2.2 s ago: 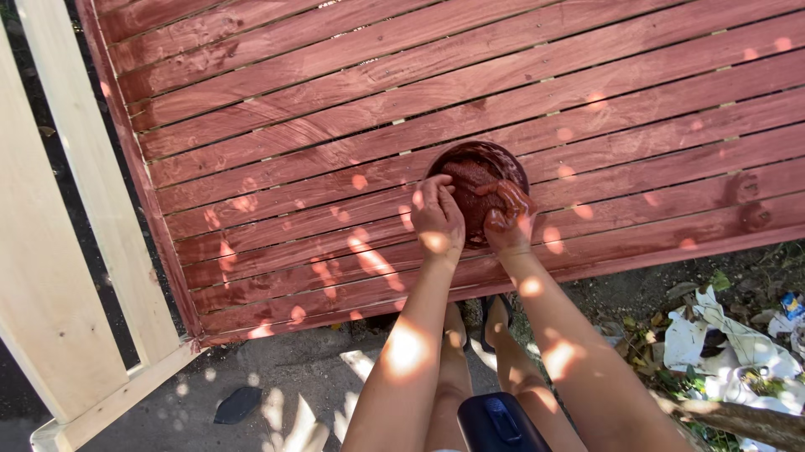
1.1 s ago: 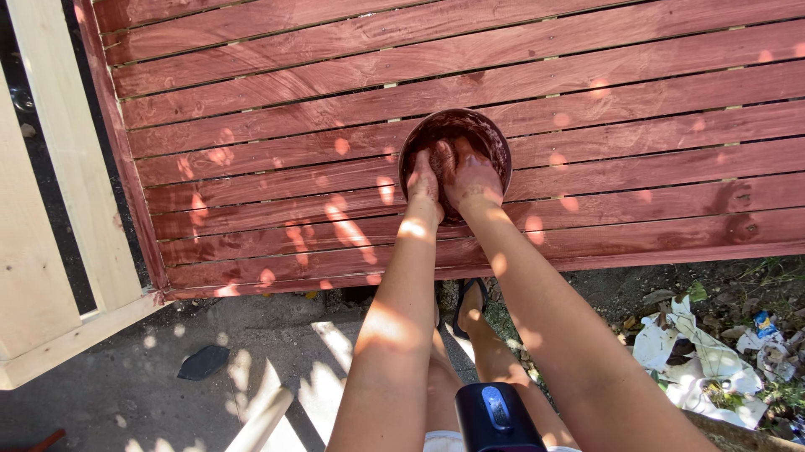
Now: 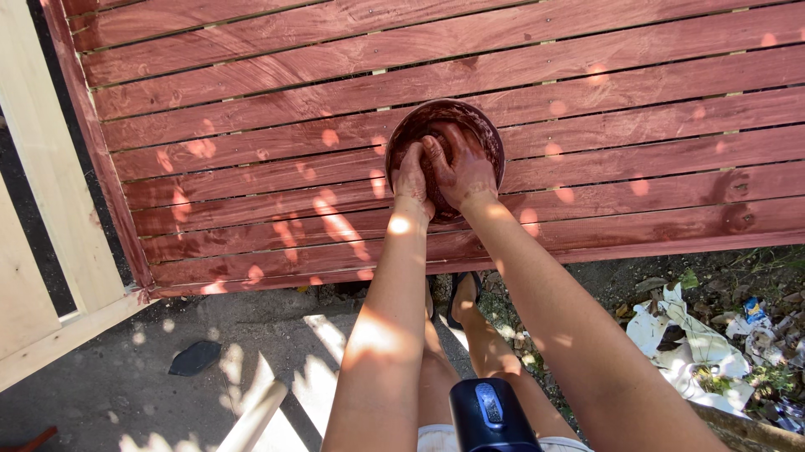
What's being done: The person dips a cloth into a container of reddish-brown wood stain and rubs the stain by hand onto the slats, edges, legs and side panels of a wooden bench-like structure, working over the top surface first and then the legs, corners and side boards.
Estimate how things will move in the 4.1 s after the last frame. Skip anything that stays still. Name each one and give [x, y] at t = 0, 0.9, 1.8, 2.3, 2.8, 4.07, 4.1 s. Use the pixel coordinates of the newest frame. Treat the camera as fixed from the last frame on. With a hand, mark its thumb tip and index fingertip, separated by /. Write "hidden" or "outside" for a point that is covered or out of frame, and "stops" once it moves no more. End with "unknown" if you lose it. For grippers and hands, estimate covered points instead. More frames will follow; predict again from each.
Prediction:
stain-soaked reddish-brown cloth: [435, 163] [438, 154] [430, 151] [437, 156] [444, 154] [457, 157] [458, 156]
left hand: [421, 126]/[431, 136] [425, 132]/[433, 141] [402, 134]/[424, 127] [392, 135]/[419, 124] [419, 122]/[447, 131] [427, 127]/[422, 141] [425, 130]/[420, 143]
right hand: [421, 143]/[448, 121] [435, 150]/[443, 142] [409, 161]/[432, 128] [417, 155]/[437, 136] [454, 159]/[445, 121] [455, 157]/[469, 152] [456, 157]/[469, 152]

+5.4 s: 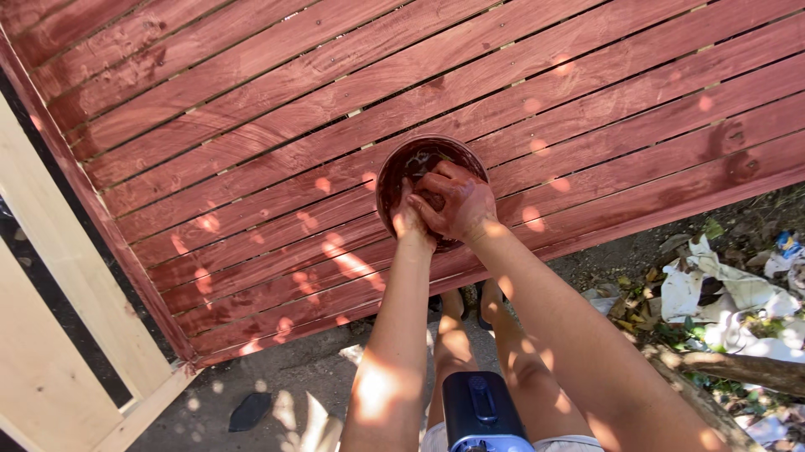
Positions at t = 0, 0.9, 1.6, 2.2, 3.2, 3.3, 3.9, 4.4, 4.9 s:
stain-soaked reddish-brown cloth: [428, 198] [435, 193] [443, 210] [516, 210] outside outside outside outside outside
left hand: [403, 172]/[422, 174] [415, 167]/[422, 168] [412, 199]/[426, 166] [511, 199]/[496, 167] outside outside outside outside outside
right hand: [413, 201]/[424, 191] [422, 175]/[446, 159] [450, 231]/[458, 194] [521, 240]/[513, 176] outside outside outside outside outside

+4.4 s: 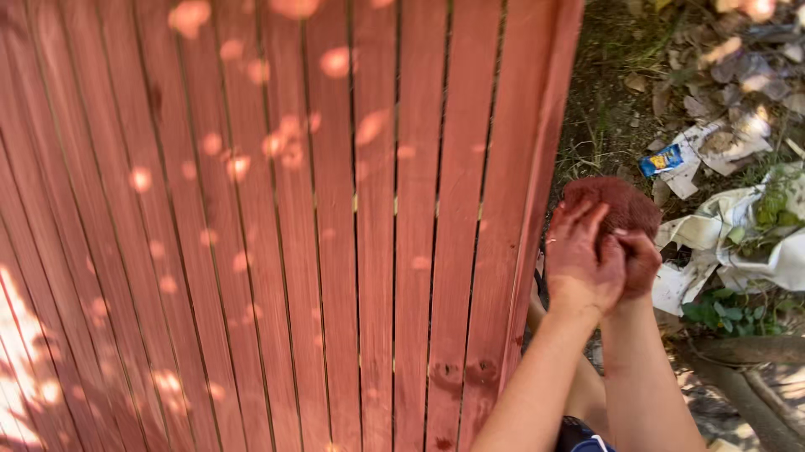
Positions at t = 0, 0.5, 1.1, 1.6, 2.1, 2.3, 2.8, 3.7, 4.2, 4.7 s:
stain-soaked reddish-brown cloth: [611, 211] [690, 100] [622, 23] [552, 284] [588, 97] [574, 180] [587, 165] [529, 362] [534, 425] [552, 348]
left hand: [616, 233]/[607, 200] [595, 63]/[585, 39] [538, 93]/[535, 64] [512, 159]/[512, 136] [492, 179]/[493, 165] [486, 180]/[489, 163] [485, 192]/[489, 176] [443, 296]/[438, 290] [481, 371]/[473, 355] [500, 438]/[494, 423]
right hand: [620, 230]/[601, 189] [708, 95]/[694, 67] outside [552, 267]/[544, 255] [598, 49]/[586, 54] [580, 159]/[571, 141] [590, 143]/[595, 128] [505, 364]/[510, 339] [514, 418]/[527, 397] [549, 347]/[548, 327]

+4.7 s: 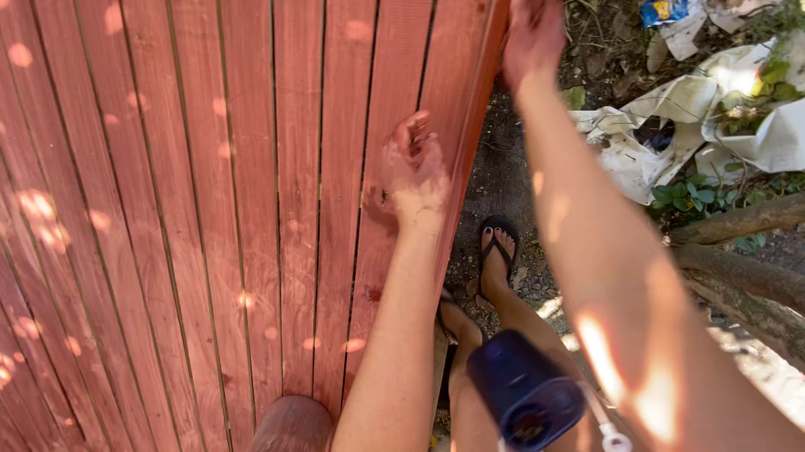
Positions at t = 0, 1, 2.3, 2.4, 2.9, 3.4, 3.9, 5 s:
stain-soaked reddish-brown cloth: [518, 25] hidden [467, 191] [457, 250] [503, 86] [470, 203] [441, 389] [438, 370]
left hand: [432, 121]/[426, 89] [431, 167]/[413, 135] [407, 152]/[391, 129] [413, 164]/[396, 140] [400, 202]/[380, 182] [346, 263]/[324, 247] [386, 400]/[367, 396] outside

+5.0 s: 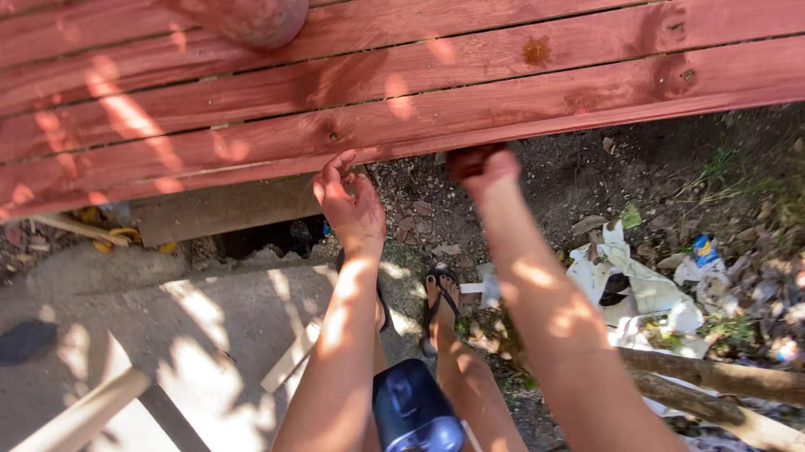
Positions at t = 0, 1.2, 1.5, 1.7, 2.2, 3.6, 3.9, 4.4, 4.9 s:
stain-soaked reddish-brown cloth: [473, 161] [471, 152] [339, 178] [341, 175] [450, 139] [544, 133] [560, 138] [604, 131] [552, 139]
left hand: [358, 168]/[348, 144] [243, 180]/[235, 161] [254, 155]/[250, 143] [277, 160]/[274, 147] [314, 171]/[305, 150] [497, 149]/[508, 126] [505, 112]/[501, 73] [504, 117]/[493, 72] [502, 116]/[494, 76]
right hand: [485, 113]/[476, 119] [487, 142]/[507, 134] [333, 173]/[359, 167] [342, 169]/[360, 164] [449, 131]/[490, 145] [547, 131]/[575, 126] [580, 134]/[607, 129] [624, 126]/[650, 122] [562, 136]/[585, 131]

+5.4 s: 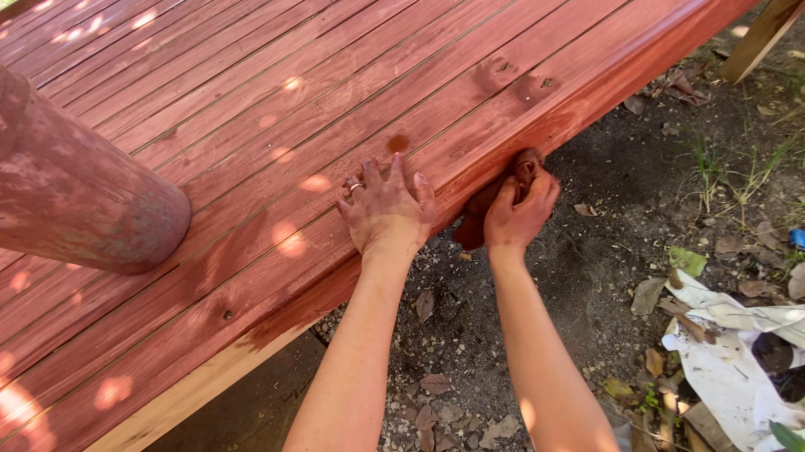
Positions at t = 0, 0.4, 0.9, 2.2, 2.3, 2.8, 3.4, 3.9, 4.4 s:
stain-soaked reddish-brown cloth: [501, 195] [625, 91] [506, 162] [228, 335] [263, 302] [297, 315] [336, 308] [291, 344] [418, 220]
left hand: [418, 181]/[394, 155] [418, 176]/[390, 148] [421, 166]/[399, 126] [85, 439]/[55, 425] [105, 438]/[74, 423] [120, 421]/[78, 404] [118, 418]/[77, 401] [165, 398]/[130, 379] [139, 411]/[99, 395]
right hand: [523, 176]/[536, 168] [649, 67]/[667, 52] [486, 174]/[514, 142] [230, 357]/[216, 365] [263, 327]/[247, 334] [276, 307]/[323, 276] [345, 290]/[346, 275] [297, 335]/[300, 313] [427, 219]/[443, 198]

